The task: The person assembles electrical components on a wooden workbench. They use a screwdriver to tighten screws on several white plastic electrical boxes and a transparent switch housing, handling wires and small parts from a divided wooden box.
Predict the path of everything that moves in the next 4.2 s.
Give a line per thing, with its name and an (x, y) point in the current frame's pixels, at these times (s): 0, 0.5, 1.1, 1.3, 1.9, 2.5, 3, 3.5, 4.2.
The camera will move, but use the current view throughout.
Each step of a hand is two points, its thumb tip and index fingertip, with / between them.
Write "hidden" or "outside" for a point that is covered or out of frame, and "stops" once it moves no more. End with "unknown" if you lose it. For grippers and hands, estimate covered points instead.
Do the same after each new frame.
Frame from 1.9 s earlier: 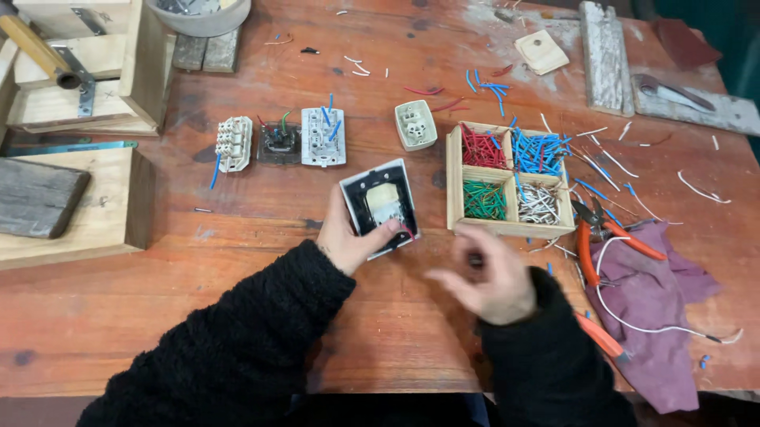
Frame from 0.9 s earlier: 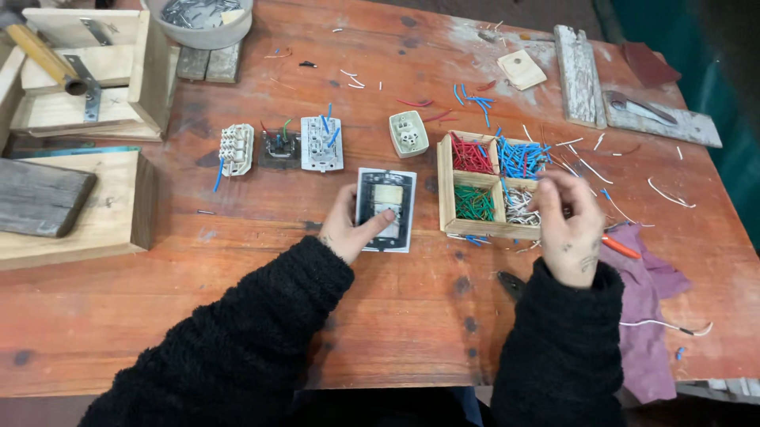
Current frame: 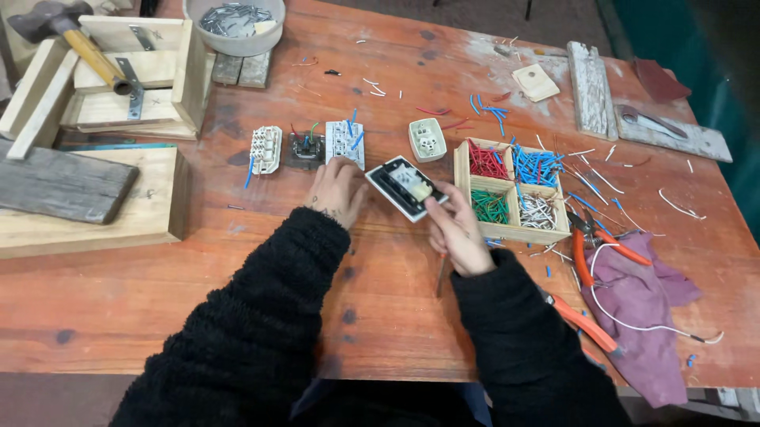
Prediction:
black switch plate with white rim: (406, 187) (393, 149) (391, 151) (391, 153) (391, 155) (400, 154) stops
small cream socket box: (427, 139) (427, 139) (425, 133) (433, 149) (438, 155) stops
white triple socket module: (344, 144) (344, 144) (344, 144) (344, 144) (344, 144) (344, 144) (344, 144) (345, 144) (349, 163)
orange-handled screwdriver: (444, 268) (417, 227) hidden hidden hidden (520, 257) (536, 193) (531, 194) (497, 186)
short blue wire: (356, 141) (356, 141) (356, 141) (356, 141) (356, 141) (356, 141) (356, 141) (354, 142) (351, 168)
short blue wire: (354, 116) (354, 116) (354, 116) (354, 116) (354, 116) (354, 116) (354, 116) (351, 118) (356, 144)
short blue wire: (350, 128) (350, 128) (350, 128) (350, 128) (350, 128) (350, 128) (350, 128) (347, 129) (348, 153)
left hand: (364, 187)/(358, 176) (360, 186)/(353, 177) (413, 210)/(410, 173) (413, 212)/(403, 179) (405, 201)/(398, 177) (393, 180)/(373, 196) (335, 150)/(316, 139) (363, 167)/(343, 136) (354, 185)/(338, 145)
right hand: (429, 201)/(428, 184) (402, 172)/(421, 152) (434, 154)/(426, 148) (439, 165)/(430, 164) (459, 205)/(452, 190) (536, 197)/(518, 195) (556, 190)/(539, 179) (556, 191)/(535, 177) (516, 202)/(514, 179)

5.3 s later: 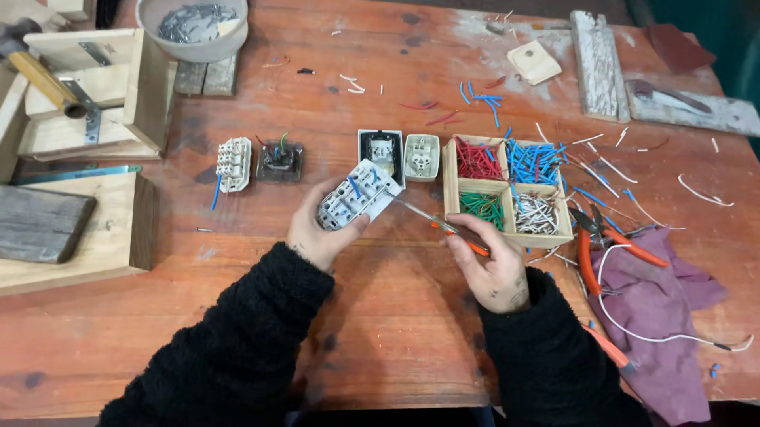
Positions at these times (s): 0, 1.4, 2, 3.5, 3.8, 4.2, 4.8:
white triple socket module: (359, 197) (372, 202) (375, 205) (375, 206) (379, 207) (387, 210) (384, 212)
orange-handled screwdriver: (445, 227) (421, 243) (416, 241) (415, 240) (421, 245) (466, 245) hidden
short blue wire: (347, 205) (369, 209) (370, 210) (370, 213) (372, 213) (386, 222) (522, 180)
short blue wire: (374, 174) (385, 179) (387, 182) (389, 184) (392, 185) (404, 190) (404, 196)
short blue wire: (355, 186) (371, 190) (373, 191) (373, 193) (376, 193) (388, 198) (386, 203)
left hand: (368, 221)/(347, 182) (381, 226)/(352, 184) (384, 226)/(357, 187) (385, 228)/(357, 188) (387, 230)/(359, 188) (393, 232)/(368, 188) (389, 238)/(371, 194)
right hand: (451, 240)/(452, 218) (432, 250)/(427, 234) (430, 257)/(426, 250) (440, 259)/(429, 245) (435, 261)/(431, 242) (444, 239)/(442, 217) (511, 190)/(512, 182)

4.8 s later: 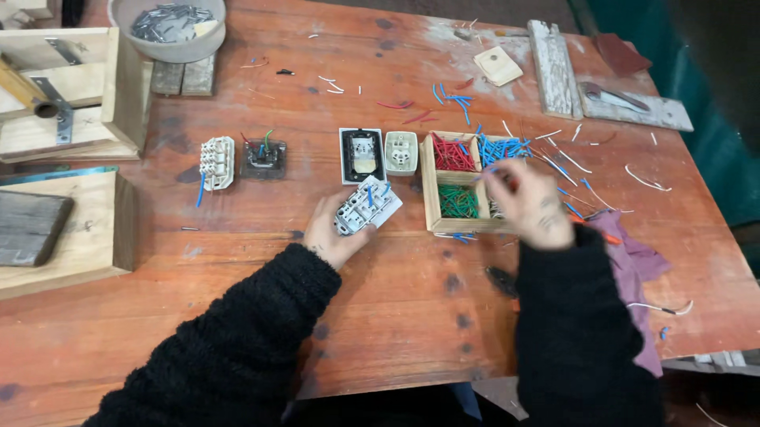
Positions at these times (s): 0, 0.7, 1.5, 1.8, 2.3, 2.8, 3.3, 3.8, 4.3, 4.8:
white triple socket module: (367, 206) (369, 209) (370, 210) (371, 209) (371, 208) (362, 201) (357, 197) (347, 192) (353, 198) (353, 197)
orange-handled screwdriver: hidden hidden hidden hidden hidden (448, 216) (421, 211) (408, 224) stops
short blue wire: (386, 190) (387, 189) (389, 189) (390, 189) (389, 188) (372, 180) (367, 174) stops
short blue wire: (369, 197) (370, 196) (372, 197) (373, 197) (373, 195) (358, 190) (352, 187) (342, 184) stops
left hand: (374, 229)/(354, 189) (378, 231)/(356, 196) (379, 230)/(356, 197) (380, 230)/(357, 196) (379, 230)/(357, 195) (373, 222)/(346, 183) (370, 216)/(341, 179) (360, 210)/(327, 170) (367, 215)/(335, 181) (366, 214)/(337, 179)
right hand: (485, 178)/(485, 172) (504, 158)/(512, 164) (465, 147)/(465, 147) (462, 149)/(470, 149) (519, 142)/(533, 142) (472, 200)/(470, 189) (452, 216)/(442, 202) (421, 227)/(409, 215) (425, 240)/(423, 221) (427, 233)/(428, 212)

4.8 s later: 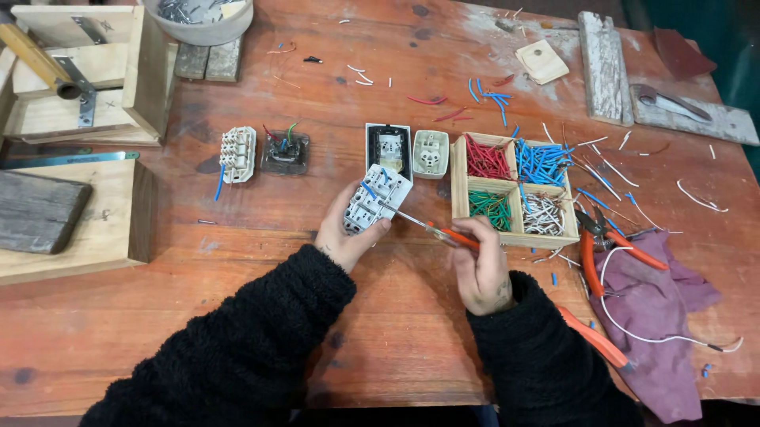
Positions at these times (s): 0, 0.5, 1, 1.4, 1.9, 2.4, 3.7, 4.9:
orange-handled screwdriver: (436, 231) (435, 239) (438, 228) (439, 233) (449, 236) (452, 226) stops
short blue wire: (386, 176) (397, 183) (392, 177) (395, 182) (390, 179) (399, 185) (389, 179) (399, 191)
short blue wire: (369, 190) (379, 197) (374, 191) (378, 196) (372, 191) (382, 199) (371, 191) (383, 199)
left hand: (389, 219)/(360, 178) (397, 226)/(369, 181) (398, 224)/(370, 181) (397, 226)/(372, 181) (398, 221)/(372, 179) (398, 229)/(372, 181) (394, 222)/(365, 176) (400, 231)/(374, 183)
right hand: (455, 246)/(457, 222) (459, 257)/(454, 243) (460, 244)/(458, 231) (461, 250)/(455, 236) (464, 243)/(461, 236) (479, 236)/(476, 227) (464, 241)/(459, 220) (472, 241)/(467, 225)

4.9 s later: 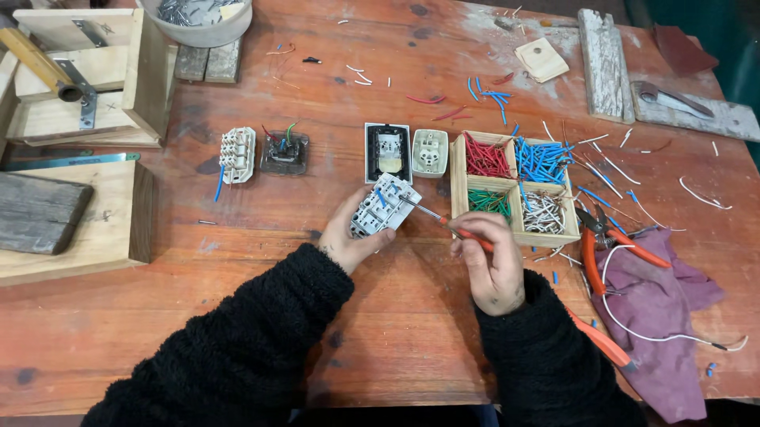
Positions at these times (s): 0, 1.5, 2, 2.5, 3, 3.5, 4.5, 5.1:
white triple socket module: (385, 206) (412, 248) (412, 244) (411, 242) (412, 244) (413, 243) (408, 244) (407, 234)
orange-handled screwdriver: (446, 222) hidden (597, 193) hidden hidden hidden hidden (594, 232)
short blue wire: (398, 190) (449, 247) (572, 160) hidden hidden hidden hidden hidden
short blue wire: (381, 198) (422, 254) (422, 248) (420, 244) (422, 246) (422, 245) (427, 251) (568, 194)
left hand: (398, 230)/(373, 182) (416, 281)/(417, 225) (412, 273)/(411, 221) (413, 271)/(411, 217) (414, 271)/(412, 217) (416, 273)/(414, 219) (412, 274)/(409, 220) (408, 264)/(399, 212)
right hand: (470, 239)/(465, 223) (438, 251)/(436, 244) (576, 169)/(589, 156) (523, 200)/(526, 190) (542, 175)/(541, 160) (541, 172)/(537, 163) (429, 252)/(424, 245) (560, 198)/(563, 195)

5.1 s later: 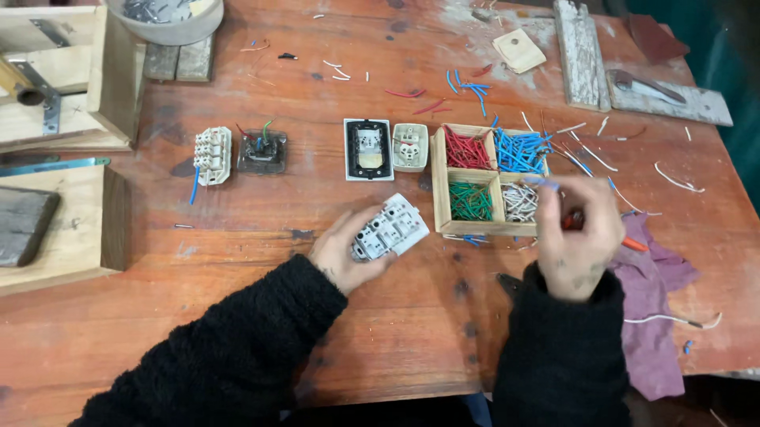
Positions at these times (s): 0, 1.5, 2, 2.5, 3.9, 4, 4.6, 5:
white triple socket module: (391, 229) (371, 202) (357, 201) (364, 212) (366, 216) stops
orange-handled screwdriver: (572, 219) (439, 208) (429, 219) stops
left hand: (393, 258)/(382, 207) (380, 230)/(354, 189) (383, 232)/(341, 189) (374, 236)/(356, 166) (380, 241)/(364, 174) (377, 237)/(361, 171) (383, 240)/(367, 175) (384, 241)/(368, 179)
right hand: (539, 186)/(541, 184) (473, 221)/(471, 205) (446, 229)/(445, 211) (445, 227)/(439, 210) (451, 230)/(440, 220) (438, 238)/(443, 217) (442, 233)/(448, 209) (455, 226)/(444, 212)

